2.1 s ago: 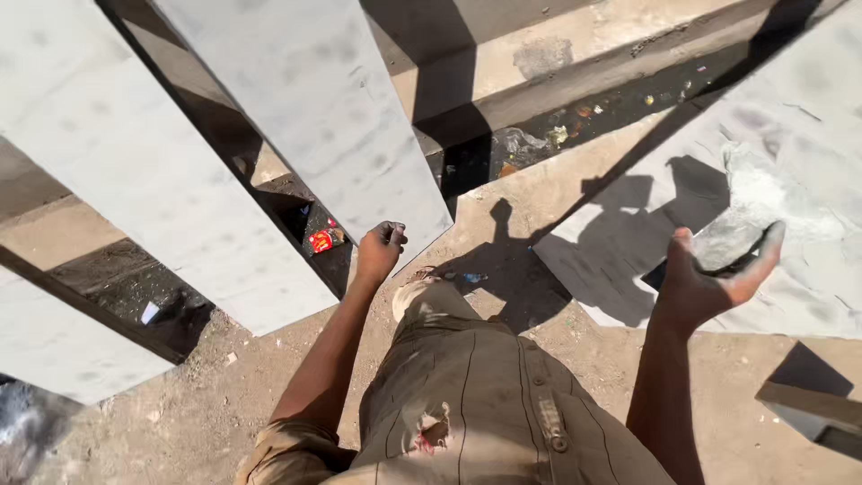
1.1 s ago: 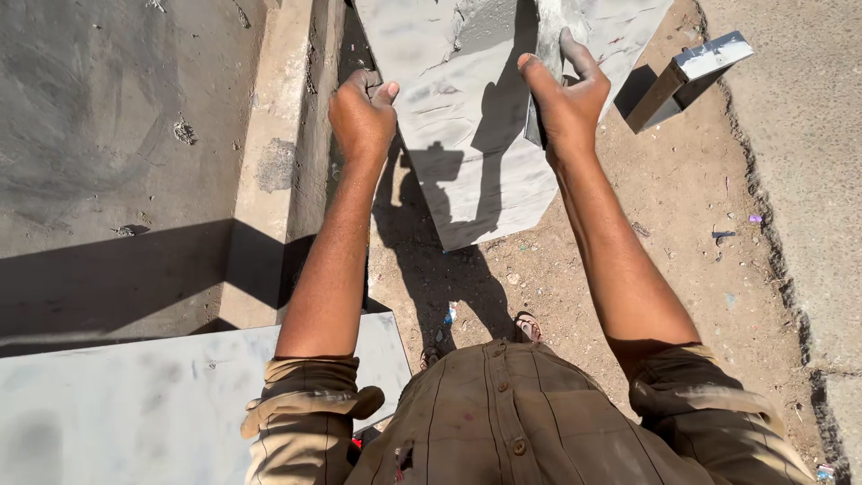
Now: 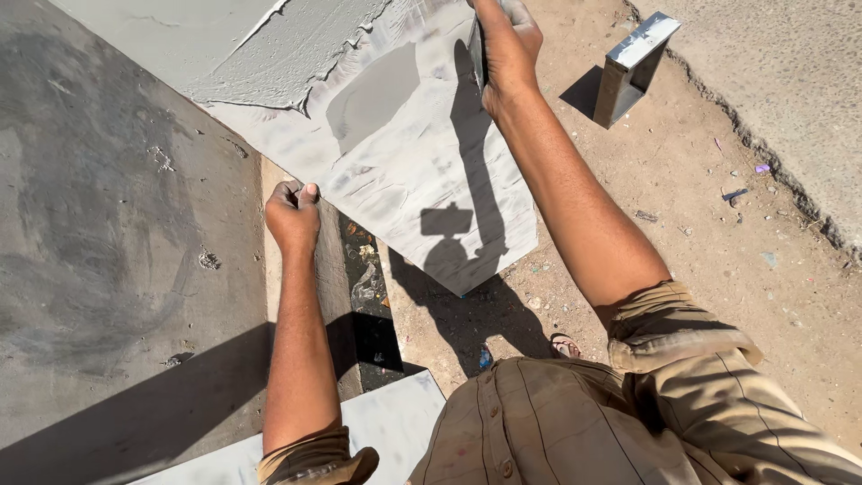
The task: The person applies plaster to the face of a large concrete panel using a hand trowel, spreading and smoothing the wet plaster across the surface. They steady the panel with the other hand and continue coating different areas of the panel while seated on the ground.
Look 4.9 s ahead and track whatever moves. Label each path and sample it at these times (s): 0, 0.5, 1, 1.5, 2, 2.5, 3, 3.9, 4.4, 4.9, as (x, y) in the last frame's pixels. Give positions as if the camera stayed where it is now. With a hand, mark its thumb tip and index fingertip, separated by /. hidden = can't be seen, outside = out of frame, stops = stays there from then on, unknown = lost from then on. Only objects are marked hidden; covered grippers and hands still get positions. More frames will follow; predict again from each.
wide metal plastering trowel: (480, 40) (305, 121) (263, 188) (458, 41) (301, 121) (214, 193) (470, 99) (374, 135) (281, 202) (344, 217)
left hand: (311, 184)/(306, 190) (315, 195)/(302, 187) (365, 255)/(347, 235) (332, 212)/(307, 182) (336, 210)/(307, 175) (341, 245)/(319, 211) (360, 244)/(332, 217) (369, 234)/(331, 207) (365, 252)/(338, 215) (409, 357)/(396, 326)
right hand: outside/(477, 8) (252, 148)/(321, 112) (225, 221)/(289, 184) outside/(463, 14) (267, 75)/(281, 82) (202, 222)/(227, 205) (468, 67)/(478, 61) (340, 144)/(387, 127) (262, 219)/(317, 194) (323, 251)/(361, 211)

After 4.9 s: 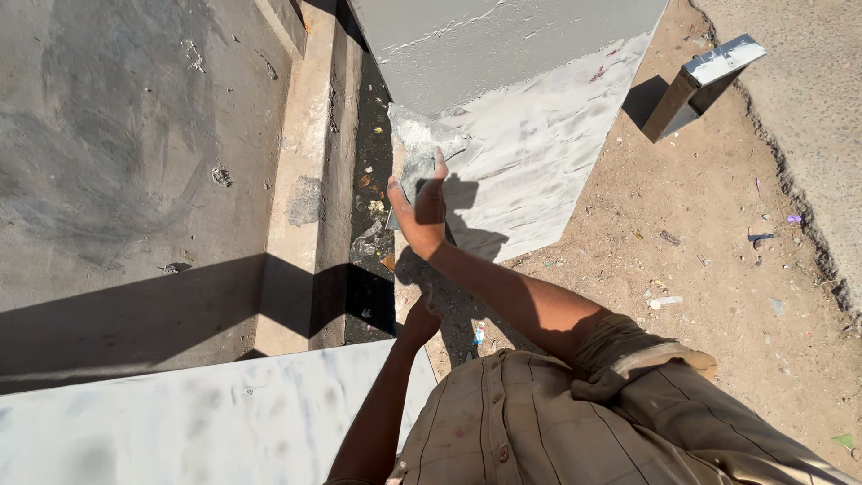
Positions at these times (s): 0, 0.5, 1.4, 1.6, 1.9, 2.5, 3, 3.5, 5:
wide metal plastering trowel: (420, 151) (510, 215) (612, 120) (617, 108) (636, 118) (615, 107) (585, 217) (548, 154) (654, 44)
left hand: (439, 312)/(428, 280) (456, 333)/(438, 308) (480, 275)/(460, 251) (466, 249)/(449, 225) (424, 209)/(404, 188) (442, 246)/(420, 230) (430, 326)/(410, 316) (429, 216)/(411, 195) (421, 169)/(396, 144)
right hand: (391, 182)/(439, 149) (517, 230)/(513, 219) (584, 175)/(632, 125) (590, 154)/(639, 109) (630, 160)/(636, 132) (636, 101)/(642, 103) (573, 231)/(578, 225) (528, 173)/(542, 155) (682, 14)/(651, 40)

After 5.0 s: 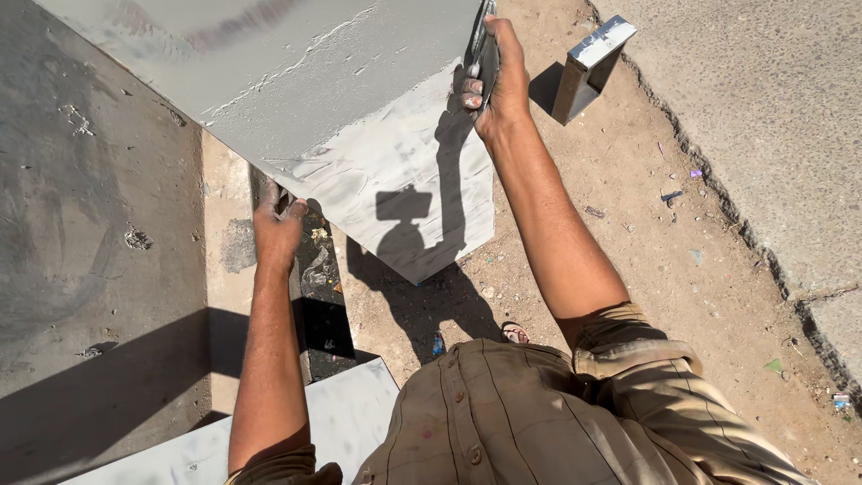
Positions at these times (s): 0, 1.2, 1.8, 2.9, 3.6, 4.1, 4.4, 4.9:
wide metal plastering trowel: (481, 54) (293, 219) (424, 128) (418, 129) (278, 215) (432, 181) (479, 107) (348, 137)
left hand: (302, 207)/(274, 185) (330, 339)/(319, 307) (356, 445)/(357, 439) (377, 456)/(383, 457) (342, 465)/(345, 459) (359, 453)/(362, 448) (363, 428)/(364, 423) (370, 434)/(373, 429)
right hand: (494, 24)/(479, 50) (277, 256)/(311, 225) (439, 163)/(433, 112) (398, 149)/(421, 128) (244, 235)/(305, 210) (424, 178)/(429, 186) (485, 95)/(472, 115) (334, 153)/(338, 147)

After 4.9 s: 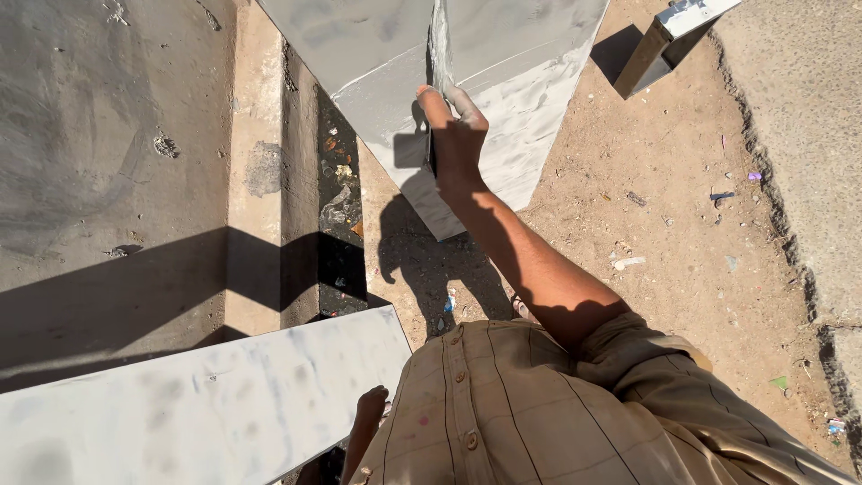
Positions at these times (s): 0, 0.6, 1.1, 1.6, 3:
wide metal plastering trowel: (439, 74) (385, 165) (546, 112) (541, 102) (510, 142)
left hand: (390, 380)/(391, 376) (352, 349)/(352, 336) (307, 210)/(304, 189) (320, 88)/(277, 30) (312, 106)/(277, 36)
right hand: (424, 91)/(423, 84) (376, 188)/(393, 175) (550, 93)/(565, 88) (524, 92)/(540, 88) (493, 140)/(518, 140)

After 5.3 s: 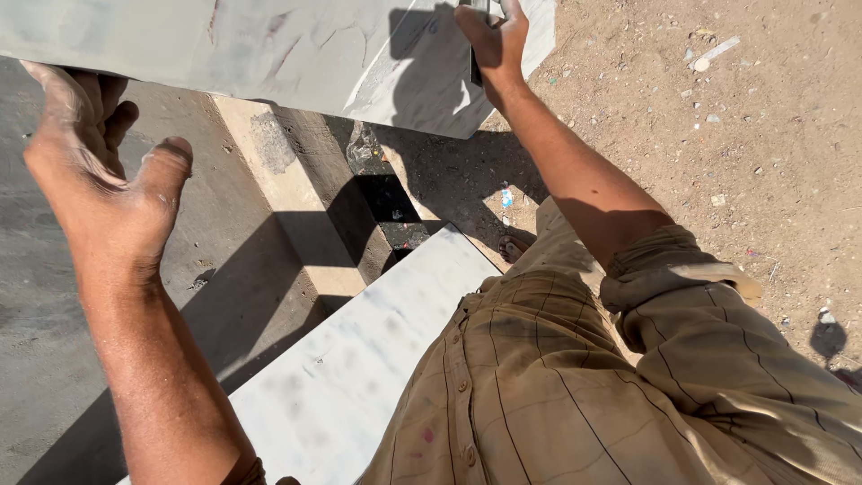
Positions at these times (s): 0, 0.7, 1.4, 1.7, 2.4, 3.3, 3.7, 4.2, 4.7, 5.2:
wide metal plastering trowel: (485, 20) (361, 153) (458, 81) (504, 46) (397, 150) (444, 129) outside (421, 23) (350, 173) (542, 125)
left hand: (167, 165)/(76, 70) (175, 159)/(63, 62) (180, 160)/(99, 74) (178, 156)/(91, 61) (182, 141)/(71, 43) (186, 129)/(78, 33) (188, 120)/(105, 34) (215, 113)/(166, 71) (221, 140)/(177, 99) (490, 308)/(487, 300)
right hand: (454, 7)/outside (334, 174)/(365, 135) unknown

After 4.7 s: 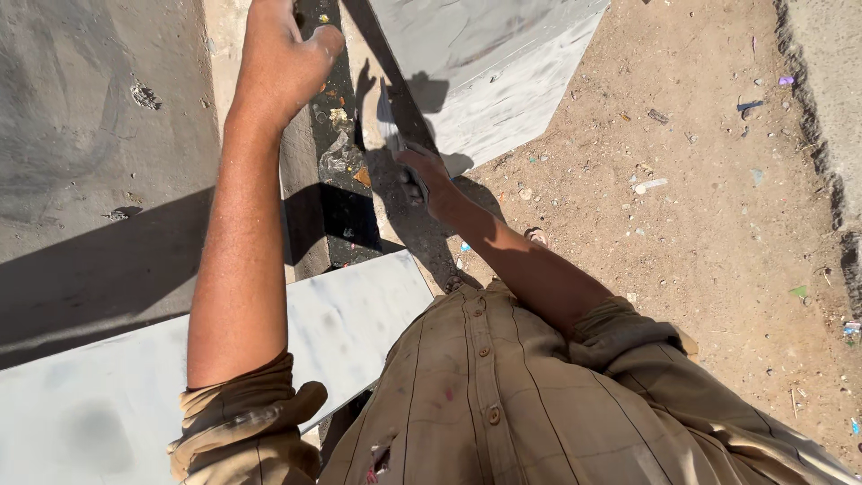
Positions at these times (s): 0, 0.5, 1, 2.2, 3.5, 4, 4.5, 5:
wide metal plastering trowel: (393, 137) (559, 161) (633, 254) (557, 247) (503, 81) (527, 100) (528, 98) (460, 116)
left hand: (328, 44)/outside (455, 314)/(450, 310) (549, 351)/(535, 347) (524, 263)/(521, 246) (476, 163)/(457, 156) (455, 159)/(439, 158) (456, 161)/(445, 162) (457, 163)/(438, 164)
right hand: (401, 153)/(392, 149) (559, 184)/(533, 185) (628, 254)/(617, 267) (559, 261)/(554, 268) (487, 103)/(520, 80) (519, 126)/(542, 95) (524, 127)/(542, 95) (491, 119)/(472, 108)

